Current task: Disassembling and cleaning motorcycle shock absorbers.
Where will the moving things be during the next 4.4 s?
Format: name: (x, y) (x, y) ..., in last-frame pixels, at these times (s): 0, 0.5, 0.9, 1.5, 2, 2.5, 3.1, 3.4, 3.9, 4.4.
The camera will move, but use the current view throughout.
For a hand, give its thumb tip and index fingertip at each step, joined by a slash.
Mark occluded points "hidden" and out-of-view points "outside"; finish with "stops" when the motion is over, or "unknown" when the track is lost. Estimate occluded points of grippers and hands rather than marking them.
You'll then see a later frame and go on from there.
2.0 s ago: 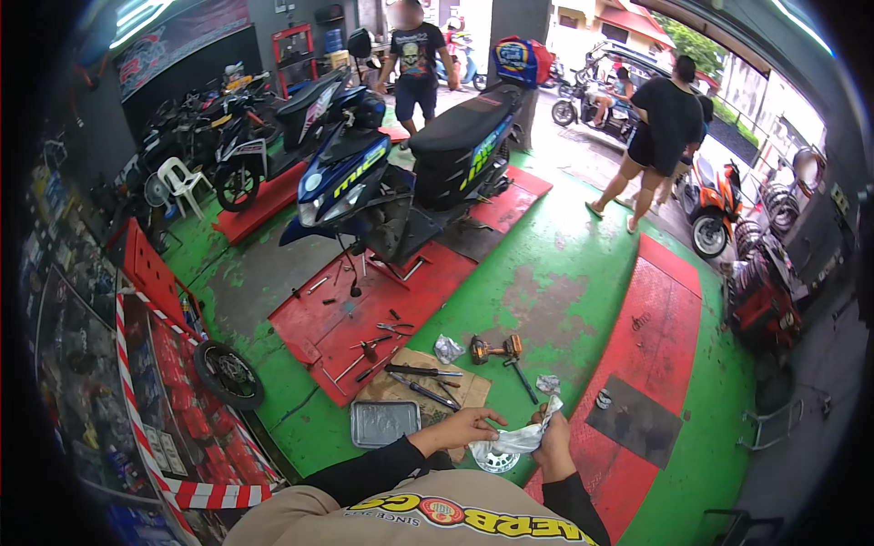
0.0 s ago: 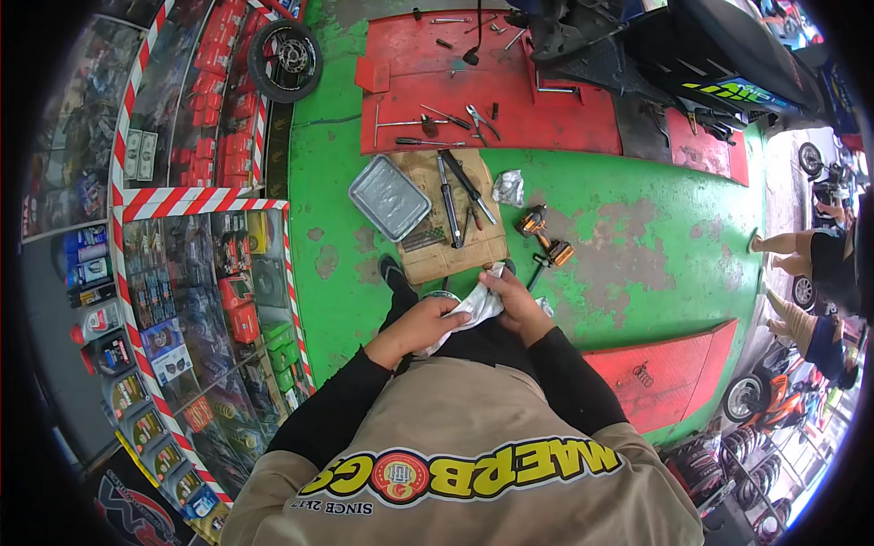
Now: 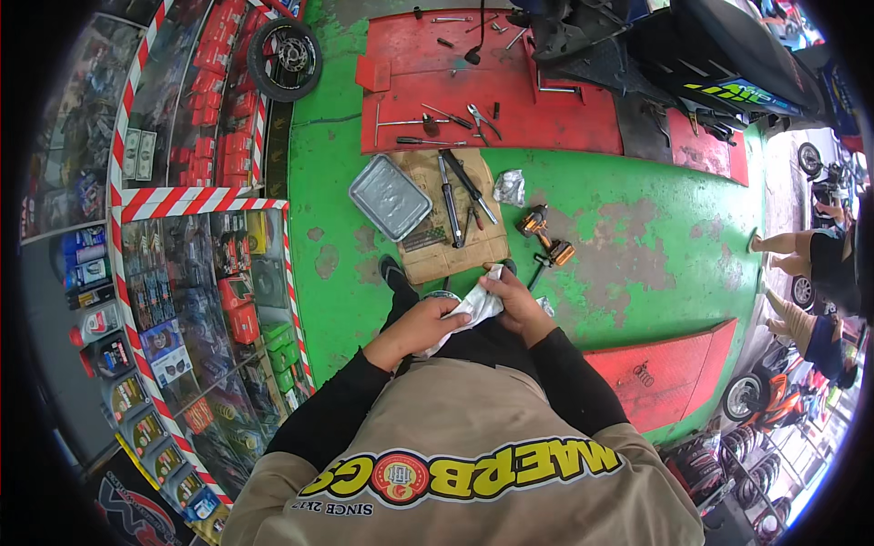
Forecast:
white cloth rag: (474, 306) (400, 247) (385, 265) (444, 245) (438, 252) (447, 264) stops
black and chrome fork shock absorber: (448, 202) (448, 202) (448, 202) (448, 202) (448, 202) (448, 202) (451, 214) (445, 216) (422, 188) (450, 201)
left hand: (468, 319)/(463, 320) (403, 284)/(407, 262) (403, 259)/(400, 250) (446, 238)/(442, 232) (443, 274)/(444, 269) (444, 244)/(447, 240) (447, 205)/(444, 201) (436, 190)/(434, 180) (416, 196)/(419, 186) (418, 220)/(426, 202)
right hand: (493, 266)/(483, 271) (426, 262)/(411, 259) (425, 245)/(418, 248) (477, 246)/(487, 246) (458, 271)/(459, 269) (472, 244)/(481, 241) (460, 196)/(456, 200) (443, 182)/(440, 176) (428, 190)/(422, 185) (457, 194)/(455, 196)

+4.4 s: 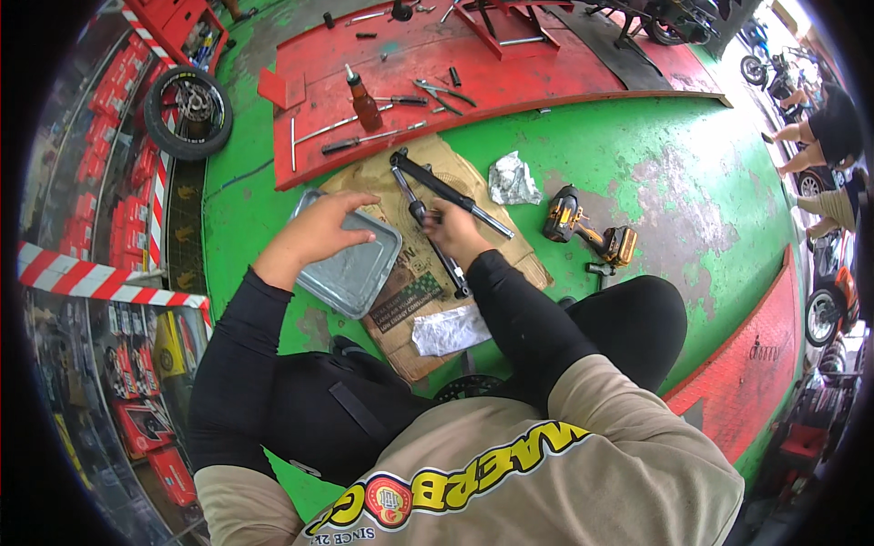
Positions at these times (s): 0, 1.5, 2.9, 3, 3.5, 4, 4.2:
black and chrome fork shock absorber: (426, 227) (426, 224) (431, 225) (432, 229) (404, 216) (342, 197) (354, 196)
right hand: (433, 202)/(431, 206) (492, 99)/(493, 92) (439, 254)/(452, 240) (437, 254)/(450, 248) (420, 261)/(417, 248) (378, 235)/(376, 207) (380, 229)/(380, 197)

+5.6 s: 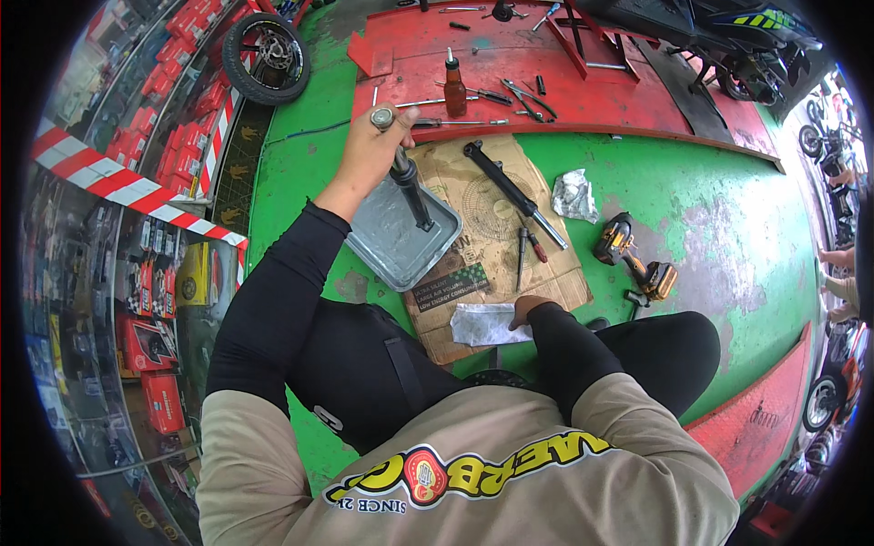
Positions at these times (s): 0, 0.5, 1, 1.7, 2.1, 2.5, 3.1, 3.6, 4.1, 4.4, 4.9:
black and chrome fork shock absorber: (402, 169) (436, 160) (469, 161) (469, 176) (477, 176) (469, 165) (465, 170) (463, 172) (458, 175) stops
red-handled screwdriver: (533, 243) (533, 243) (533, 243) (533, 243) (533, 243) (533, 243) (533, 243) (532, 242) (542, 190) (531, 145) (521, 107)
left hand: (415, 115)/(403, 134) (455, 96)/(439, 119) (497, 114)/(477, 129) (485, 157)/(471, 152) (492, 161)/(485, 155) (485, 138)/(476, 139) (479, 128)/(477, 138) (481, 126)/(475, 134) (473, 126)/(469, 127) (472, 132)/(469, 132) (468, 140)/(468, 140)
right hand: (510, 332)/(523, 320) (516, 327)/(522, 318) (520, 323)/(535, 313) (527, 298)/(527, 298) (522, 269)/(538, 256) (652, 150)/(661, 144) (555, 249)/(563, 243) (537, 257)/(544, 257) (554, 192)/(572, 195) (554, 157)/(566, 157) (547, 108)/(545, 102)

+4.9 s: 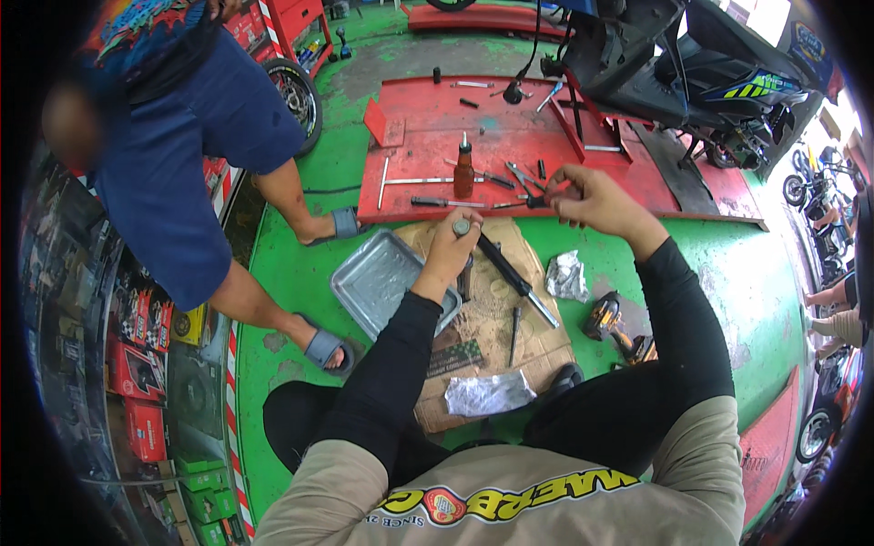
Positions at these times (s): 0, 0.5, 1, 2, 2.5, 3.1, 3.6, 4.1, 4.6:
black and chrome fork shock absorber: (466, 263) (470, 270) (448, 266) (462, 269) (455, 275) hidden hidden (491, 221) (491, 221)
red-handled screwdriver: (533, 202) (506, 185) (408, 216) (433, 240) (448, 240) hidden hidden hidden hidden
metal T-handle wrench: (417, 180) (417, 180) (402, 181) (383, 154) (603, 218) (716, 311) (735, 299) (597, 333) (585, 304)
left hand: (478, 226)/(477, 225) (492, 231)/(481, 210) (448, 225)/(443, 233) (468, 251)/(468, 252) (457, 248)/(450, 232) (496, 235)/(500, 218) (497, 303)/(486, 307) (560, 245)/(560, 259) (567, 241)/(587, 255)
right hand: (556, 205)/(554, 198) (514, 175)/(519, 168) (412, 170)/(421, 175) (400, 134)/(396, 130) (620, 155)/(609, 170) (750, 231)/(722, 271) (769, 254)/(742, 251) (793, 203)/(719, 182) (648, 185)/(663, 207)

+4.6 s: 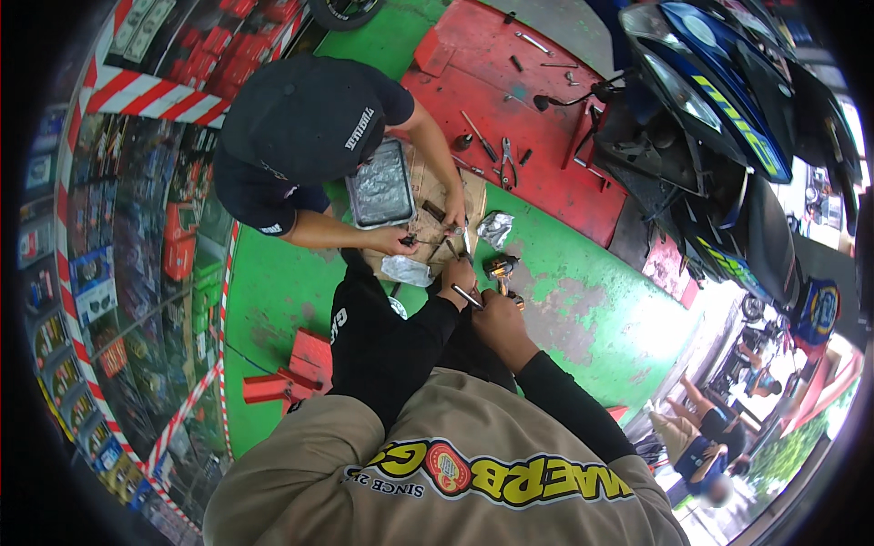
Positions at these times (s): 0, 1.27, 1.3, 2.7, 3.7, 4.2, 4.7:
left hand: (468, 258)/(472, 271) (482, 285)/(477, 285) (483, 285)/(478, 285) (494, 276)/(494, 278) (480, 264)/(477, 278) (462, 267)/(459, 272) (454, 266)/(457, 279)
right hand: (475, 300)/(483, 305) (482, 312)/(489, 313) (482, 313)/(489, 313) (492, 310)/(498, 307) (489, 300)/(494, 302) (489, 311)/(495, 313) (478, 312)/(485, 315)

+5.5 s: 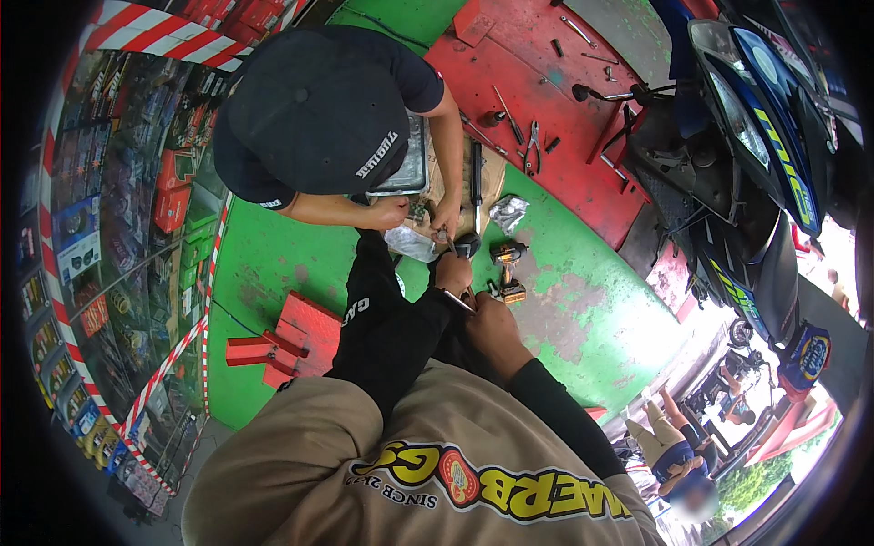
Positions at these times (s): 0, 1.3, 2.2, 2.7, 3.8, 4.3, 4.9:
metal T-handle wrench: (455, 283) (460, 272) (458, 271) (456, 267) (472, 271) (464, 265) (463, 258)
left hand: (466, 261)/(466, 266) (471, 261)/(471, 267) (471, 258)/(465, 262) (468, 257)/(463, 258) (485, 261)/(484, 268) (475, 252)/(471, 252) (471, 244)/(466, 248)
right hand: (468, 304)/(476, 309) (473, 292)/(481, 299) (474, 288)/(482, 293) (469, 286)/(479, 288) (488, 298)/(494, 302) (479, 289)/(487, 295) (476, 272)/(484, 278)

